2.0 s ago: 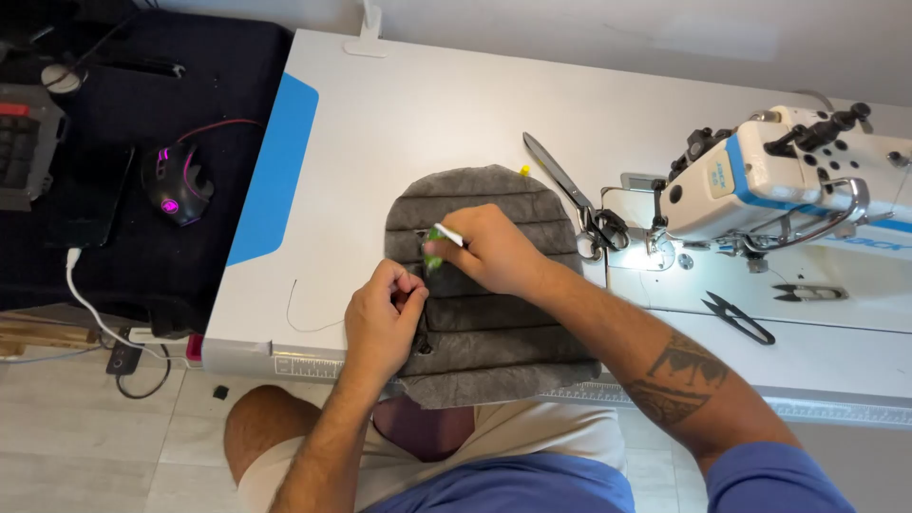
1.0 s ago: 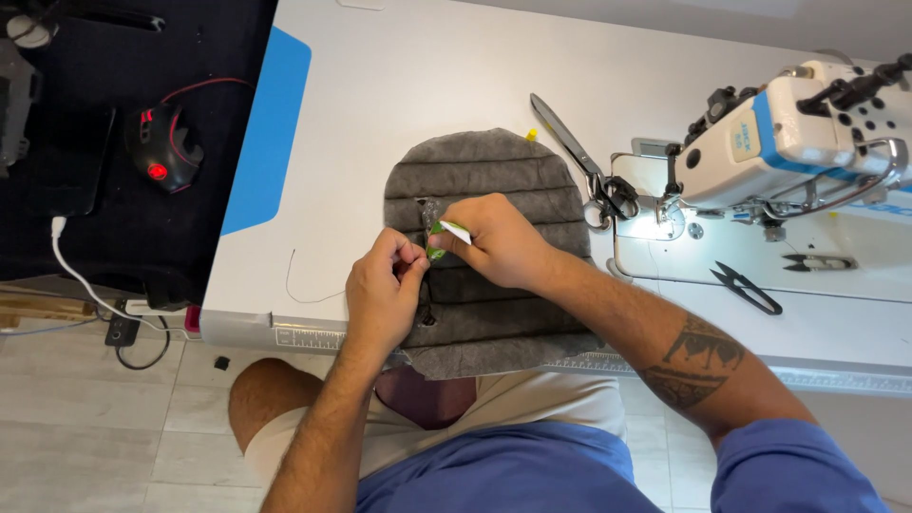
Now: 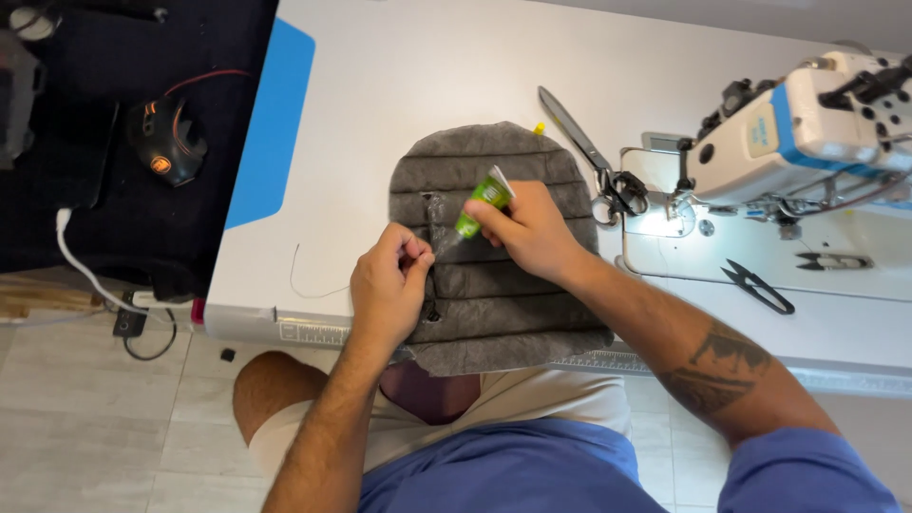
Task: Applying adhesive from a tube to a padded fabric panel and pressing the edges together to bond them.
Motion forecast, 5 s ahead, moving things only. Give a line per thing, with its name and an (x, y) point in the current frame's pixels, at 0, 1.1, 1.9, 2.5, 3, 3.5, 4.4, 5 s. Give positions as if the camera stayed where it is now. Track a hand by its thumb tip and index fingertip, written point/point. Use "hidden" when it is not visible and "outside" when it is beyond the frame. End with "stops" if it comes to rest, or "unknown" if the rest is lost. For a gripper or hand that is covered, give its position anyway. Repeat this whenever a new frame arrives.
gray quilted fabric panel: (496, 251) (501, 248) (495, 249) (492, 248) (492, 243) (497, 239) (495, 229) (490, 227)
green glue tube: (483, 204) (461, 237) (459, 242) (465, 227) (466, 246) (488, 239) (502, 204) (490, 229)
left hand: (429, 255)/(415, 258) (437, 276)/(422, 269) (432, 276)/(417, 275) (428, 276)/(413, 273) (429, 271)/(414, 270) (430, 254)/(420, 247) (432, 269)/(420, 258) (426, 273)/(410, 271)
right hand: (465, 203)/(486, 235) (442, 238)/(448, 247) (438, 243)/(452, 250) (447, 224)/(451, 231) (449, 242)/(453, 253) (478, 243)/(473, 260) (482, 200)/(473, 214) (474, 230)/(463, 238)

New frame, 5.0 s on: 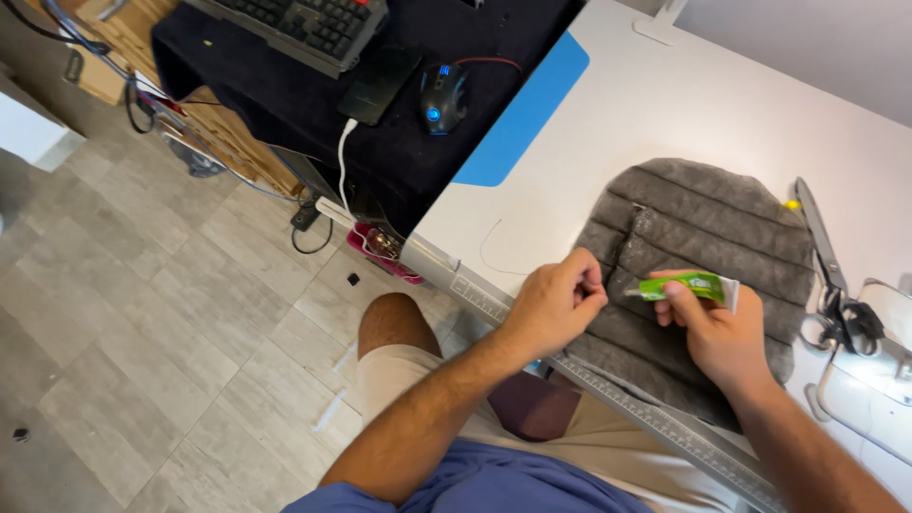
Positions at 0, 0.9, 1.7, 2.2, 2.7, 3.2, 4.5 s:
green glue tube: (685, 288) (650, 310) (654, 294) (652, 277) (660, 268) (664, 272) (850, 337)
right hand: (668, 281)/(650, 283) (627, 302)/(633, 303) (637, 289)/(637, 290) (636, 271)/(640, 273) (648, 259)/(647, 267) (650, 265)/(652, 274) (820, 322)/(811, 309)

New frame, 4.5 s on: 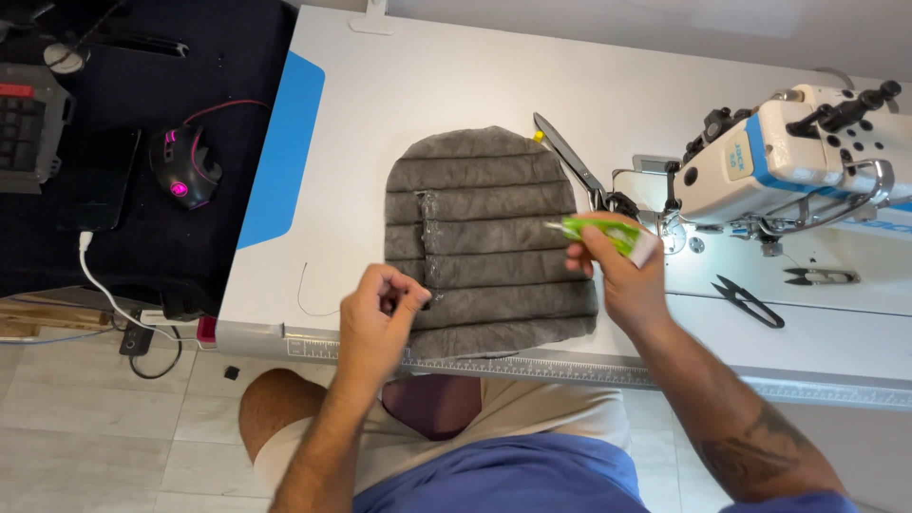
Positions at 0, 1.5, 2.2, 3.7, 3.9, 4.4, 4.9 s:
gray quilted fabric panel: (489, 244) (416, 269) (407, 272) stops
green glue tube: (606, 234) (468, 134) (433, 151) stops
left hand: (428, 288)/(405, 292) (362, 321)/(326, 284) (366, 334)/(360, 335) (370, 322)/(361, 337) (371, 321)/(357, 333) (367, 325)/(350, 328) (362, 386)/(360, 359)
right hand: (584, 231)/(576, 223) (476, 130)/(479, 120) (497, 318)/(498, 317) (495, 310)/(503, 315) (494, 308)/(503, 314) (493, 309)/(504, 304) (492, 383)/(478, 367)

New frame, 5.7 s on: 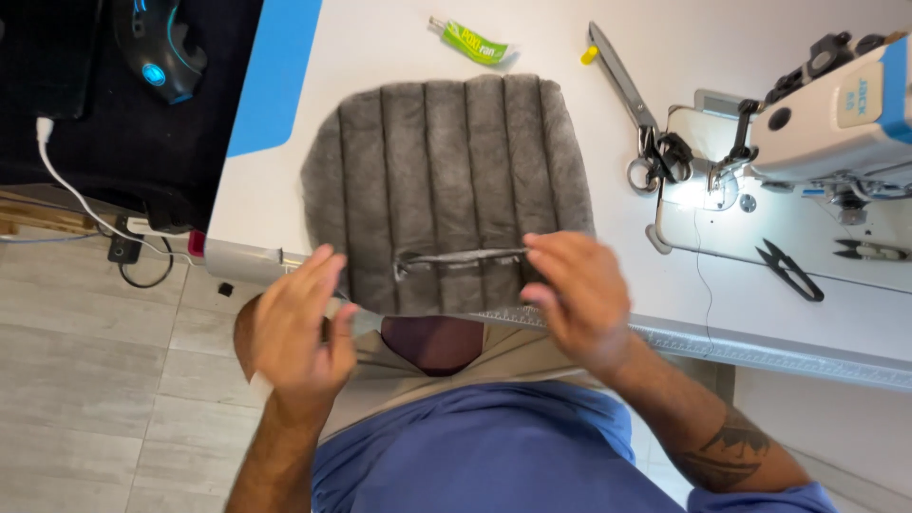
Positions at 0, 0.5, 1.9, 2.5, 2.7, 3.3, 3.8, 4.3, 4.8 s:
gray quilted fabric panel: (450, 197) (452, 211) (452, 211) (409, 175) (409, 181) (408, 173) (414, 171) (423, 178) (415, 177)
green glue tube: (473, 43) (469, 46) (599, 192) (548, 225) (510, 252) (508, 247) (509, 250) (512, 236) (530, 227)
left hand: (358, 302)/(339, 272) (312, 345)/(349, 336) (432, 332)/(425, 331) (523, 354)/(503, 292) (520, 352)/(501, 291) stops
right hand: (518, 288)/(529, 252) (471, 39)/(487, 31) (587, 193)/(598, 168) (521, 231)/(529, 214) (484, 252)/(489, 240) (484, 237)/(492, 227) (483, 243)/(491, 240) (485, 231)/(491, 224) (493, 232)/(502, 217)

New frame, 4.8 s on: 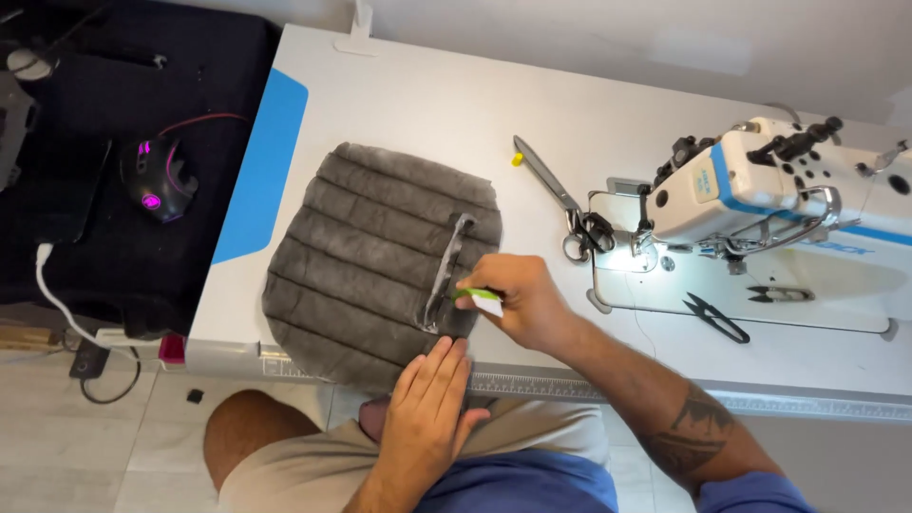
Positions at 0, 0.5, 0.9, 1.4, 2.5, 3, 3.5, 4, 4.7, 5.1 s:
green glue tube: (480, 298) (481, 283) (480, 273) (486, 253) (497, 212) (501, 211) (491, 220) (485, 240) (478, 255) (467, 273)
right hand: (453, 305)/(459, 292) (453, 291)/(464, 284) (454, 277)/(463, 276) (461, 258)/(471, 257) (473, 212)/(489, 219) (476, 212)/(490, 215) (469, 219)/(480, 220) (457, 251)/(474, 251) (452, 260)/(468, 258) (448, 275)/(460, 274)

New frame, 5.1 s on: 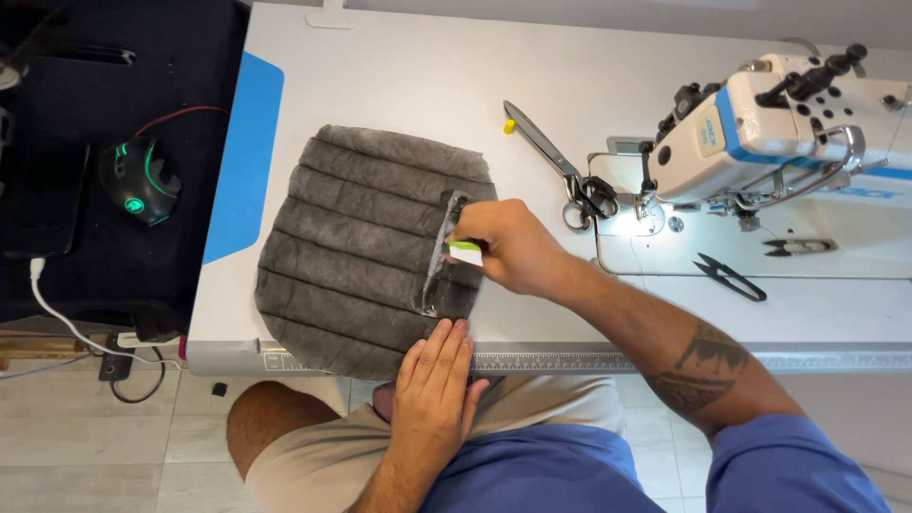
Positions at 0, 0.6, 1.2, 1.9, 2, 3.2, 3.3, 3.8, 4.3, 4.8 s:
gray quilted fabric panel: (375, 251) (378, 247) (379, 250) (379, 248) (379, 249) (377, 251) (378, 251) (385, 247) (383, 269) (364, 287)
green glue tube: (463, 251) (459, 271) (456, 289) (470, 294) (479, 263) (481, 203) (491, 191) (576, 167) (604, 266) (573, 216)
left hand: (485, 377)/(471, 340) (485, 374)/(473, 338) (486, 372)/(472, 339) (485, 373)/(473, 339) (484, 374)/(474, 339) (484, 374)/(472, 338) (482, 374)/(472, 338) (486, 375)/(471, 341) (370, 276)/(370, 247) (349, 309)/(333, 334)
right hand: (443, 254)/(456, 252) (448, 266)/(453, 270) (446, 280)/(450, 283) (443, 294)/(456, 290) (449, 269)/(471, 270) (458, 208)/(469, 209) (462, 194)/(481, 198) (552, 160)/(555, 164) (601, 256)/(603, 251) (574, 208)/(589, 212)

